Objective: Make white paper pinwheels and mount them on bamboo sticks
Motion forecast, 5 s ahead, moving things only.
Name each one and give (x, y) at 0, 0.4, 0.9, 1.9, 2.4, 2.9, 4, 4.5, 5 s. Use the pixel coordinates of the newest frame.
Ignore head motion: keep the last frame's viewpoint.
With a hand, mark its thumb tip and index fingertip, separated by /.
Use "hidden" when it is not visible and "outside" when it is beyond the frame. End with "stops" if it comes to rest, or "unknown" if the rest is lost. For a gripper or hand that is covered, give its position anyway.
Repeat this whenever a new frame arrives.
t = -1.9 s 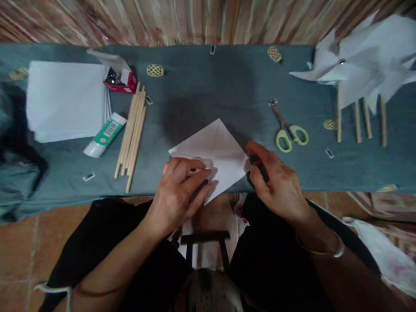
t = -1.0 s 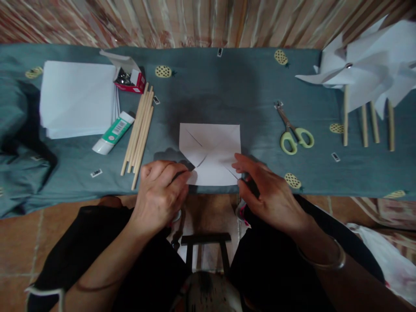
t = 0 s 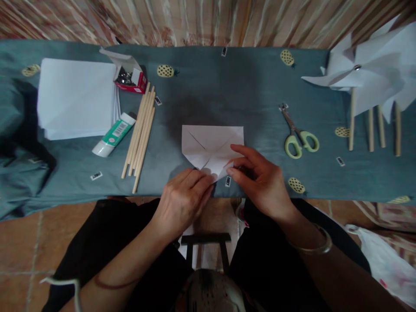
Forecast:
left hand: (212, 186)/(215, 180) (213, 188)/(219, 175) (202, 178)/(210, 165) (207, 176)/(213, 165) stops
right hand: (229, 170)/(230, 147) (223, 163)/(221, 138) (220, 163)/(218, 136) (219, 162)/(216, 139) (222, 162)/(206, 152) (219, 166)/(204, 155) (251, 153)/(233, 140) (228, 168)/(209, 161) (252, 153)/(235, 138)

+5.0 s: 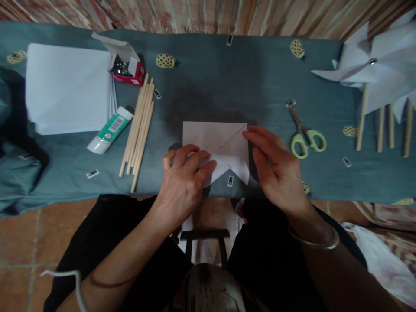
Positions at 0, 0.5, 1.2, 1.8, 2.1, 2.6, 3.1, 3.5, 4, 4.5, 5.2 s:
white paper pinwheel without a stick: (214, 153) (215, 154) (214, 153) (215, 154) (215, 153) (215, 153) (215, 154) (216, 156) (213, 163) (211, 157) (210, 153)
left hand: (206, 172)/(216, 166) (205, 169)/(215, 162) (208, 169)/(216, 165) (210, 170)/(217, 165) (208, 170)/(220, 163) (206, 171)/(219, 162) (244, 216)/(253, 204) (232, 206)/(242, 192) (230, 213)/(237, 203) (199, 195)/(206, 186) (206, 187)/(207, 183)
right hand: (257, 152)/(240, 137) (254, 151)/(250, 124) (226, 170)/(214, 149) (261, 152)/(261, 127) (258, 154)/(258, 129) (256, 156)/(253, 131) (252, 135)/(250, 104) (244, 133)/(242, 101) (251, 154)/(251, 130) (246, 174)/(233, 150) (234, 179)/(224, 156)

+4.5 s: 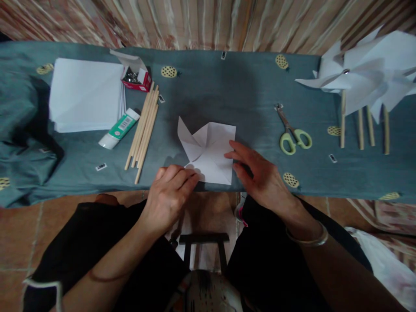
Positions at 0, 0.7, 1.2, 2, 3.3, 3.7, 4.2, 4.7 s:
left hand: (196, 185)/(203, 178) (203, 178)/(204, 175) (201, 173)/(200, 176) (201, 172)/(200, 175) (201, 173)/(199, 179) (200, 172)/(198, 178) (204, 176)/(209, 169) (204, 177)/(207, 169)
right hand: (238, 165)/(226, 144) (228, 171)/(219, 150) (216, 161)/(216, 136) (210, 158)/(209, 132) (206, 164)/(193, 143) (205, 163)/(195, 145) (210, 163)/(200, 145) (230, 134)/(231, 104)

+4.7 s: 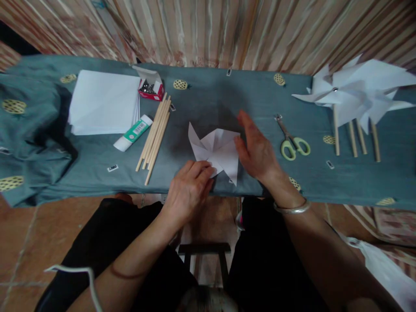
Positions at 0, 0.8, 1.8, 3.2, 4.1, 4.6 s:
left hand: (212, 179)/(215, 171) (192, 164)/(201, 161) (203, 187)/(207, 181) (213, 179)/(213, 179) (209, 174)/(210, 178) (208, 175)/(213, 169)
right hand: (237, 139)/(238, 113) (241, 160)/(244, 136) (252, 161)/(248, 139) (244, 160)/(237, 137) (226, 165)/(223, 142) (215, 157)/(214, 136)

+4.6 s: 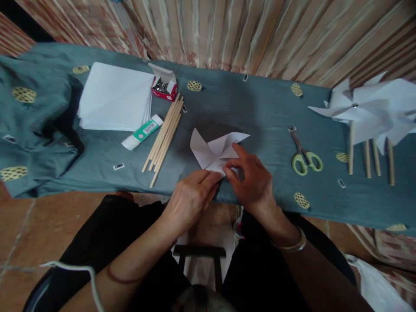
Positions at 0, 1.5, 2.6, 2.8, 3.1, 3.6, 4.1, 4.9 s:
left hand: (217, 183)/(222, 177) (224, 190)/(227, 185) (218, 183)/(224, 177) (217, 182)/(223, 174) stops
right hand: (226, 165)/(228, 144) (243, 177)/(237, 175) (239, 178)/(228, 166) (236, 176)/(220, 162) (233, 175)/(216, 161) (231, 175)/(222, 160) (231, 174)/(220, 161) (233, 171)/(221, 155)

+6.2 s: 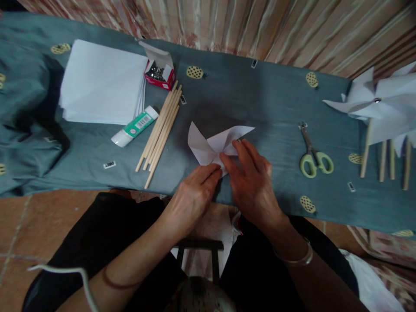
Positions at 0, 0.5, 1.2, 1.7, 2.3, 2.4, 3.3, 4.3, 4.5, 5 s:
white paper pinwheel without a stick: (218, 153) (219, 153) (218, 154) (218, 155) (222, 161) (224, 160) (243, 161) (254, 166) stops
left hand: (216, 184)/(225, 173) (218, 184)/(226, 173) (178, 158)/(183, 154) (188, 156)/(191, 148) (193, 146)/(213, 144) (196, 146)/(218, 146) (258, 174)/(244, 154) (262, 172)/(248, 156) (261, 173)/(247, 159) (258, 170)/(244, 156)
right hand: (231, 172)/(220, 157) (231, 171)/(219, 158) (222, 172)/(216, 157) (226, 161)/(215, 158) (231, 171)/(220, 162) (230, 176)/(221, 161) (242, 190)/(239, 161) (252, 201)/(257, 173) (254, 200)/(254, 176) (302, 190)/(294, 166)

